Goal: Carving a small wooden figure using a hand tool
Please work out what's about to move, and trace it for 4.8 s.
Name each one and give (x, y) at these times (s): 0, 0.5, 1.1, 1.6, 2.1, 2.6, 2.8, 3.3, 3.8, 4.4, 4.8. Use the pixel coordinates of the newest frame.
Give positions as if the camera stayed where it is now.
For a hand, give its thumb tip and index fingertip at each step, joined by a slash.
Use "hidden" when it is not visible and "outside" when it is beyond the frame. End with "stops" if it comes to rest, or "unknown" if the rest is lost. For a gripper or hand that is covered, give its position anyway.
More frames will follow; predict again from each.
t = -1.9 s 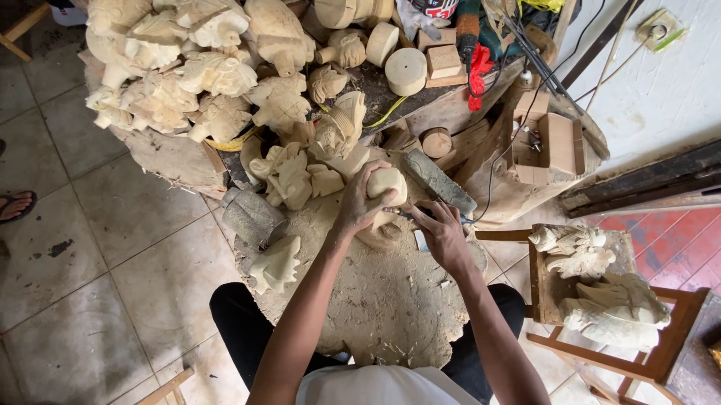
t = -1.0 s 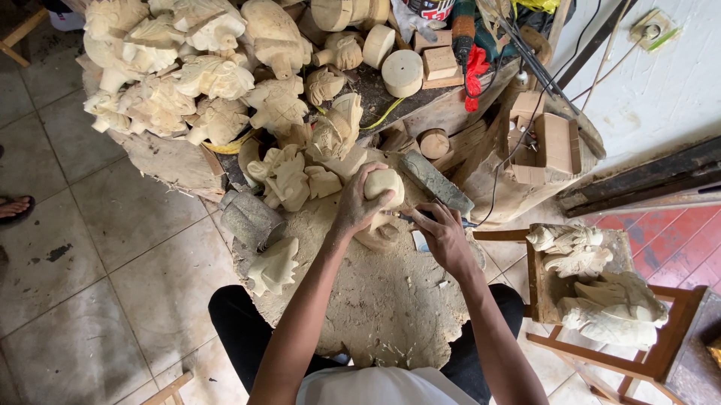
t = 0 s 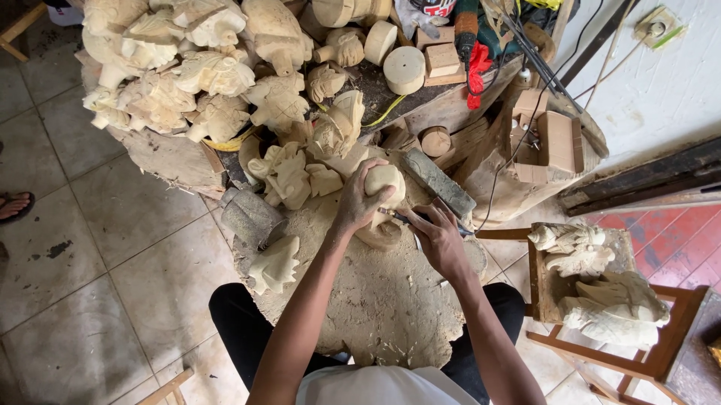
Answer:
left hand: (393, 189)/(384, 163) (392, 186)/(383, 162) (392, 184)/(382, 162) (392, 185)/(383, 161) (392, 184)/(382, 161) (390, 181)/(381, 158) (392, 182)/(382, 158) (391, 180)/(381, 158) (389, 176)/(380, 154) stops
right hand: (407, 225)/(402, 213) (410, 231)/(407, 215) (410, 231)/(407, 215) (411, 227)/(410, 211) (410, 228)/(406, 211) (411, 224)/(407, 205) (410, 222)/(406, 206) (406, 223)/(399, 207) (413, 228)/(403, 210) (415, 223)/(407, 205) (417, 218)/(411, 200)

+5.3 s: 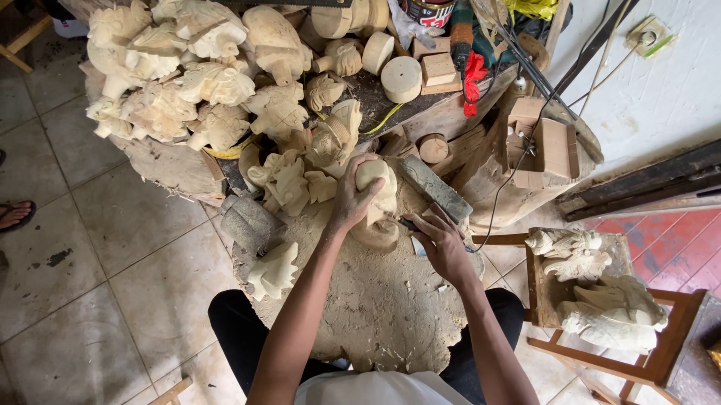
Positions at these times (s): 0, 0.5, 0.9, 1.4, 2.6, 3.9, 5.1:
corded rotary carving tool: (421, 228) (443, 210) (433, 206) (420, 209) (420, 208) (421, 188) (416, 196)
left hand: (383, 178)/(375, 158) (398, 190)/(373, 164) (395, 212)/(388, 162) (404, 201)/(382, 167) (399, 194)/(381, 162) (400, 198)/(378, 162) (399, 209)/(377, 164)
right hand: (409, 232)/(404, 214) (440, 217)/(439, 195) (430, 211)/(423, 191) (419, 213)/(412, 193) (419, 215)/(412, 195) (416, 192)/(401, 184) (410, 202)/(394, 195)

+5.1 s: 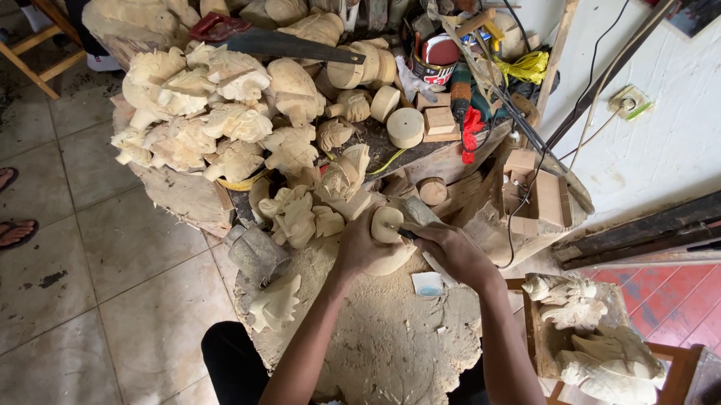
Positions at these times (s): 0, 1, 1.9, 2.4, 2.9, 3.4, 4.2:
corded rotary carving tool: (419, 236) (433, 249) (430, 247) (430, 252) (429, 260) (430, 259) (437, 258)
left hand: (402, 248)/(383, 205) (418, 243)/(393, 203) (408, 249)/(385, 197) (410, 251)/(386, 204) (415, 253)/(385, 211) (405, 260)/(389, 196) (410, 253)/(378, 219)
right hand: (414, 242)/(399, 235) (420, 252)/(415, 238) (424, 251)/(420, 234) (419, 255)/(414, 241) (422, 264)/(416, 249) (421, 264)/(414, 249) (431, 264)/(423, 251)

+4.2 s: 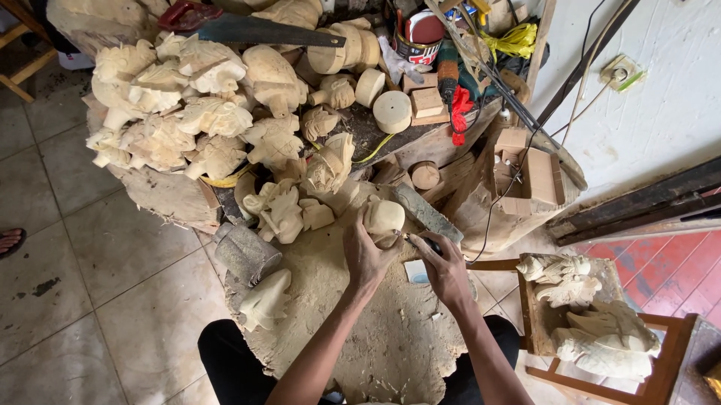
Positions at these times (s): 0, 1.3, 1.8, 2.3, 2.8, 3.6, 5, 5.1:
rounded wooden figure on a base: (384, 224) (382, 228) (381, 229) (381, 228) (382, 229) (381, 230) (395, 209) (395, 210)
corded rotary carving tool: (428, 245) (420, 240) (426, 229) (419, 228) (414, 220) (422, 233) (428, 223) (430, 222)
right hand: (422, 252)/(414, 239) (423, 247)/(409, 230) (428, 239)/(414, 220) (422, 237)/(413, 232) (412, 226)/(402, 217) (420, 239)/(412, 232) (435, 257)/(434, 200) (437, 256)/(436, 200)

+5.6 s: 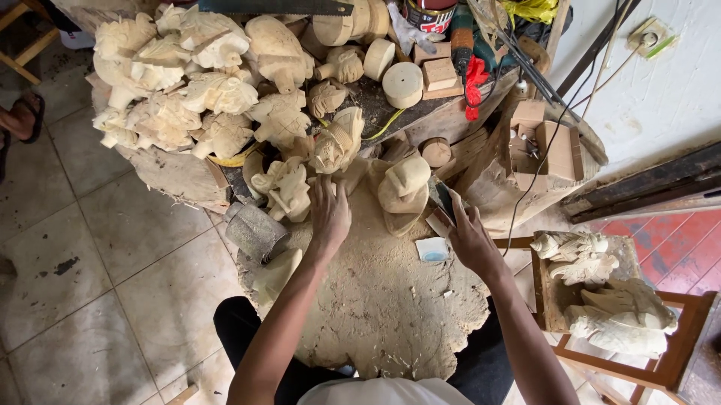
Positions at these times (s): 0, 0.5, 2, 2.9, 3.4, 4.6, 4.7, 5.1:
corded rotary carving tool: (446, 202) (442, 209) (418, 240) (419, 230) (414, 232) (415, 237) (413, 236) (409, 235)
left hand: (342, 205)/(341, 183) (339, 197)/(346, 184) (387, 248)/(377, 209) (370, 232)/(371, 210) (378, 228)/(378, 211) (382, 232)/(376, 209) stops
right hand: (452, 234)/(452, 192) (450, 234)/(446, 198) (426, 252)/(414, 231) (425, 246)/(412, 212) (415, 244)/(408, 221) (412, 249)/(405, 236) (412, 245)/(405, 235) (408, 245)/(403, 234)

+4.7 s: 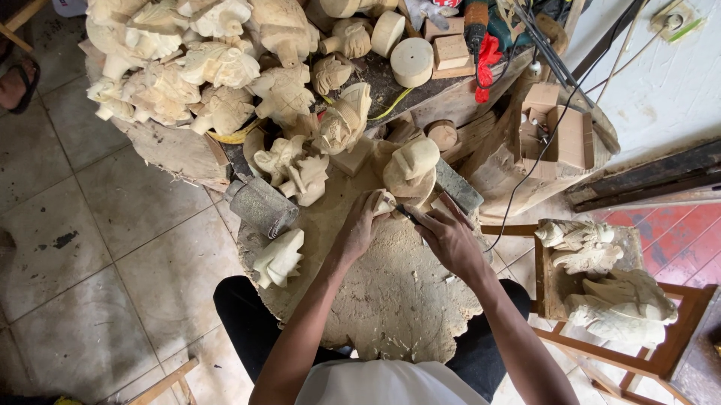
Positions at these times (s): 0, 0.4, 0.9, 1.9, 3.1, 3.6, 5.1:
small carved wooden piece: (383, 202) (382, 201) (381, 204) (384, 204) (372, 210) (370, 210) (368, 206)
left hand: (388, 216)/(383, 190) (388, 214)/(384, 189) (387, 216)/(381, 192) (390, 219)/(384, 194) (377, 222)/(368, 204) (379, 221)/(367, 204) (372, 218)/(367, 199)

